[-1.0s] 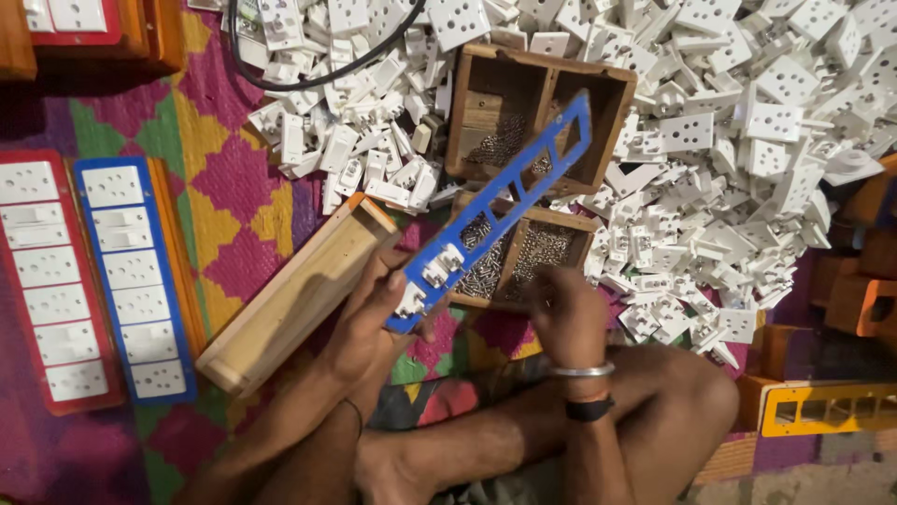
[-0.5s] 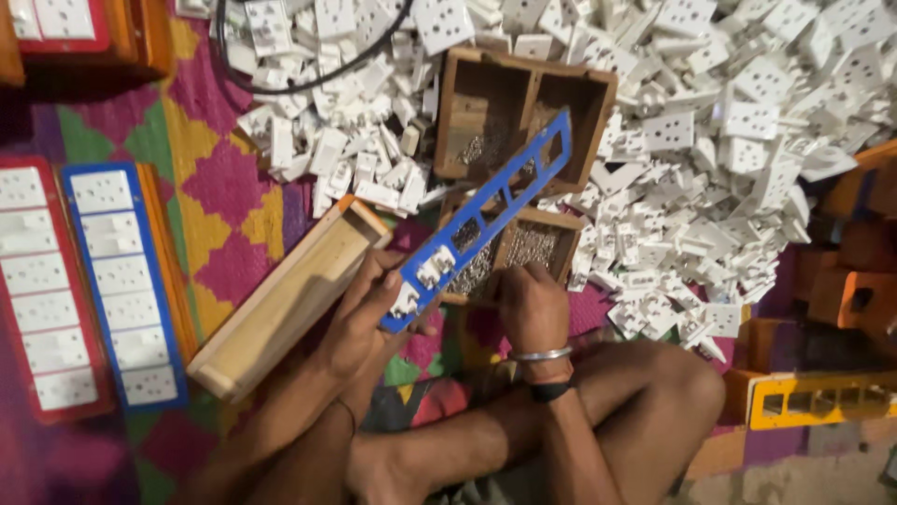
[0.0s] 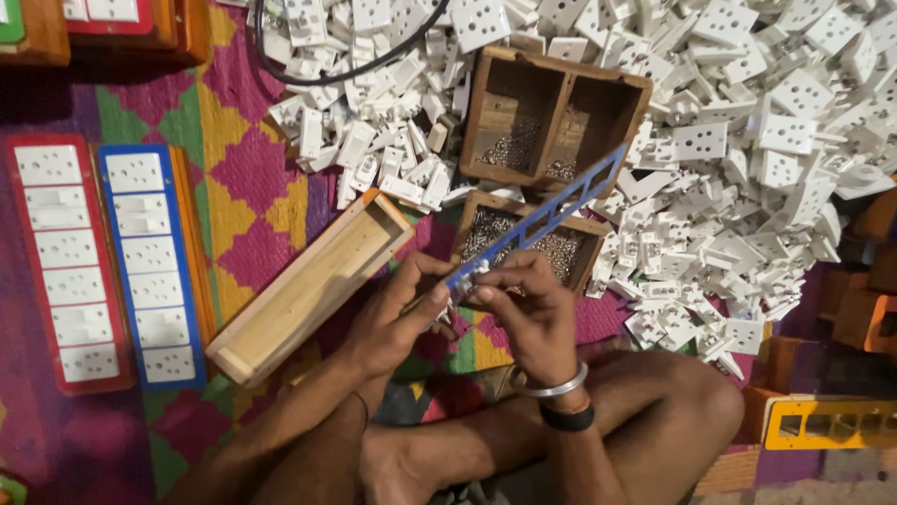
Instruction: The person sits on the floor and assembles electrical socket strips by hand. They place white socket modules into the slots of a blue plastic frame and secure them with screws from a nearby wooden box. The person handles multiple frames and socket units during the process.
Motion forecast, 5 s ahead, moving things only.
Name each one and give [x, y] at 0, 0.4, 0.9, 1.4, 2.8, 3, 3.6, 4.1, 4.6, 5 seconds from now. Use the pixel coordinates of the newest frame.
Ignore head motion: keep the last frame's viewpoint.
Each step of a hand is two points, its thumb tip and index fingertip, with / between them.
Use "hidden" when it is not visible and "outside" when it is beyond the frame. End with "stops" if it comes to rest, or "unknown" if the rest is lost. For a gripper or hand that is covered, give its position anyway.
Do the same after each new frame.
blue plastic socket frame with white modules: [526, 231] [525, 237] [524, 239] [527, 236] [496, 222] [506, 218] [504, 214] stops
left hand: [443, 289]/[449, 276] [452, 293]/[453, 281] [455, 300]/[453, 284] [458, 296]/[456, 281] [398, 260]/[426, 250] [409, 265]/[430, 250] [413, 268]/[431, 254] [402, 261]/[422, 245] [407, 265]/[427, 250] [416, 267]/[432, 254]
right hand: [486, 294]/[487, 283] [478, 292]/[479, 282] [477, 290]/[486, 285] [488, 280]/[509, 272] [518, 286]/[521, 285] [471, 296]/[468, 291] [466, 288]/[471, 282] [458, 280]/[467, 293] [459, 289]/[462, 279] [463, 290]/[463, 279]

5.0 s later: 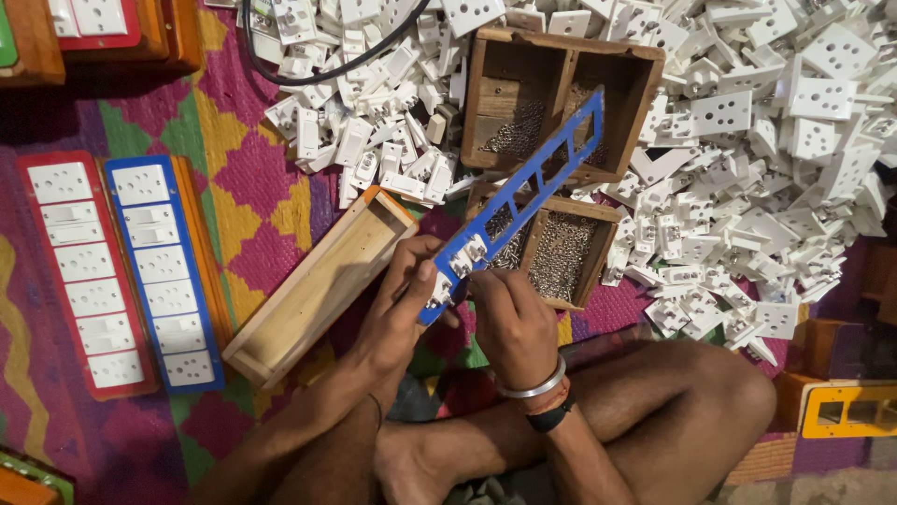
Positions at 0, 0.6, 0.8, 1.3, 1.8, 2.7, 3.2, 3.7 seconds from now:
blue plastic socket frame with white modules: [514, 206] [521, 213] [509, 208] [514, 207] [517, 209] [506, 203] [570, 259] [456, 226]
left hand: [428, 265]/[444, 249] [427, 268]/[447, 252] [414, 263]/[435, 246] [424, 265]/[444, 249] [419, 264]/[441, 245] [390, 248]/[442, 236] [481, 370]/[487, 309] [447, 304]/[421, 233]
right hand: [478, 286]/[478, 275] [472, 285]/[484, 284] [466, 290]/[486, 276] [477, 287]/[482, 277] [474, 286]/[483, 281] [473, 343]/[476, 287] [577, 275]/[550, 262] [738, 395]/[742, 394]

